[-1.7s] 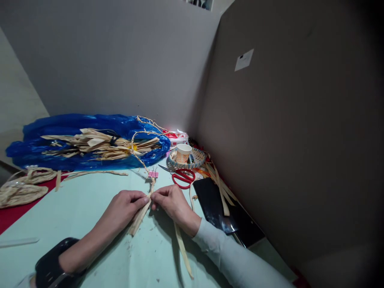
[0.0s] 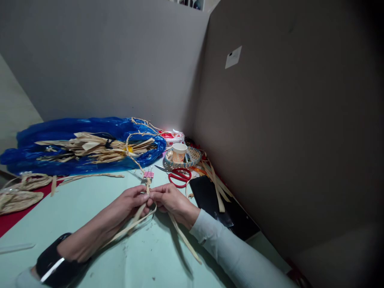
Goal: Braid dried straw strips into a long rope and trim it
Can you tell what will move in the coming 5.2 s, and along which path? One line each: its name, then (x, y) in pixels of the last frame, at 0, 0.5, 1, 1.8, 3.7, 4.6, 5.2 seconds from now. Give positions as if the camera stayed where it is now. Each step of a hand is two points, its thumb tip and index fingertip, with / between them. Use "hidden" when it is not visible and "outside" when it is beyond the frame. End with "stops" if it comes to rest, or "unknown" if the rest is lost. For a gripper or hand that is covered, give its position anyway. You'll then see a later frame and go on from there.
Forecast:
flat dried straw strip: (217, 192) (217, 192) (217, 192) (217, 192) (217, 192) (217, 192) (208, 165)
left hand: (153, 195)/(151, 197) (153, 198)/(149, 204) (151, 200)/(148, 204) (150, 197)/(147, 203) (153, 196)/(149, 201) (154, 203)/(146, 205) (153, 200)/(149, 202)
right hand: (149, 196)/(148, 205) (157, 202)/(152, 213) (147, 219)/(143, 216) (142, 201)/(146, 214) (147, 198)/(147, 207) (152, 202)/(153, 213) (212, 170)/(211, 172)

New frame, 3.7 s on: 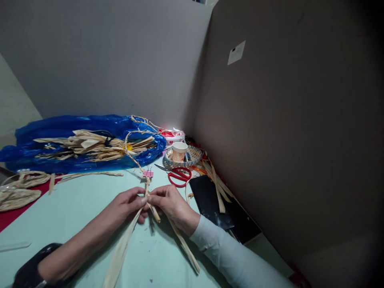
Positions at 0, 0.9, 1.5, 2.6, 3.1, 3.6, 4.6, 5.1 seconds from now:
flat dried straw strip: (218, 192) (218, 192) (209, 165) (213, 163) (166, 190) (161, 207) (162, 233) (154, 237)
right hand: (146, 197)/(146, 206) (151, 201)/(152, 212) (213, 170)/(212, 171) (217, 167)/(215, 166) (167, 190)/(170, 205) (163, 207)/(167, 220) (158, 207)/(161, 209) (156, 210)/(161, 222)

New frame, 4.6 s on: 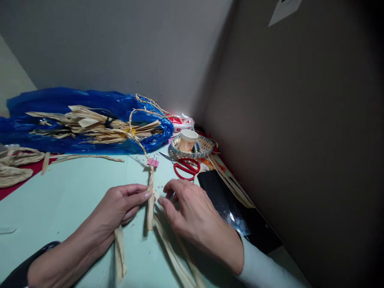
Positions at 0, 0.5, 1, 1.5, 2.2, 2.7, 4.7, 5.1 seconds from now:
flat dried straw strip: (165, 236) (156, 240) hidden hidden hidden hidden hidden hidden
left hand: (157, 195)/(153, 195) (159, 195)/(156, 199) (152, 198)/(150, 207) (154, 197)/(152, 197) (152, 201)/(145, 206) (158, 218)/(161, 228) unknown
right hand: (161, 203)/(165, 205) (159, 207)/(164, 221) (149, 221)/(143, 221) (147, 192)/(148, 202) (149, 196)/(151, 212) (151, 199)/(156, 211) (151, 192)/(155, 198) (147, 199)/(157, 217)

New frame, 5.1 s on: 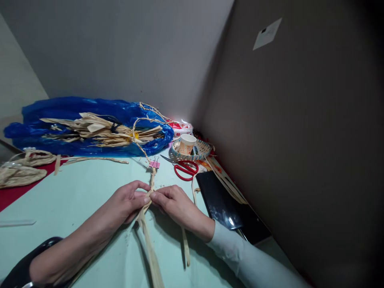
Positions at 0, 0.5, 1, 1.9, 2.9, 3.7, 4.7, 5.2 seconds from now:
left hand: (157, 194)/(153, 193) (153, 197)/(148, 208) (160, 213)/(159, 225) (165, 203)/(162, 200) (160, 194)/(150, 204) (157, 195)/(156, 200) (151, 199)/(147, 213) (148, 217)/(157, 221)
right hand: (152, 194)/(161, 211) (155, 196)/(158, 215) (157, 201)/(163, 212) (153, 199)/(153, 210) (158, 199)/(162, 209) (152, 204)/(155, 209) (156, 198)/(154, 211) (154, 201)/(160, 211)

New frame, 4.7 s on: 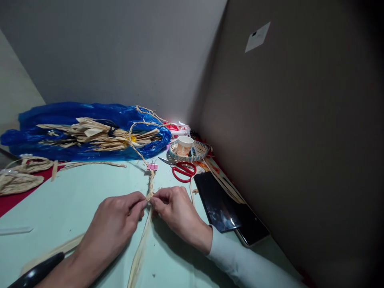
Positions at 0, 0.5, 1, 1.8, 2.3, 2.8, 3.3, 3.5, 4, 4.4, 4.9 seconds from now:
left hand: (148, 202)/(145, 216) (146, 221)/(155, 224) (158, 199)/(157, 203) (155, 205)/(148, 218) (155, 203)/(153, 209) (156, 203)/(153, 211) (153, 202)/(146, 196) (147, 205)/(143, 218) (150, 234)/(160, 233) (156, 199)/(154, 204) (155, 208)/(149, 223)
right hand: (154, 201)/(152, 214) (151, 204)/(157, 214) (151, 200)/(144, 214) (158, 219)/(151, 229) (158, 194)/(165, 206) (153, 205)/(154, 216) (149, 202)/(150, 218) (151, 203)/(148, 220) (146, 206)/(146, 218) (148, 206)/(144, 222) (156, 207)/(155, 220)

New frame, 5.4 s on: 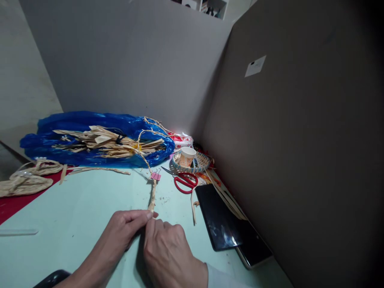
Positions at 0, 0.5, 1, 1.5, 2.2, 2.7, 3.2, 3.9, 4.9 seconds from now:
braided straw rope with loose ends: (152, 206) (150, 205) (153, 206) (154, 207) (152, 208) (151, 210) (153, 212) (146, 216) (145, 213)
left hand: (156, 213)/(157, 219) (157, 218)/(158, 217) (156, 216)/(149, 211) (155, 227)/(152, 236) (159, 217)/(157, 217) (158, 215)/(153, 223) (160, 223)/(142, 236) (150, 221)/(145, 230) (143, 231)/(151, 241)
right hand: (152, 238)/(146, 229) (149, 211)/(150, 225) (153, 216)/(164, 230) (156, 215)/(151, 233) (150, 220)/(148, 240) (151, 222)/(147, 242) (159, 222)/(158, 235) (150, 223)/(153, 227) (145, 221)/(156, 240)

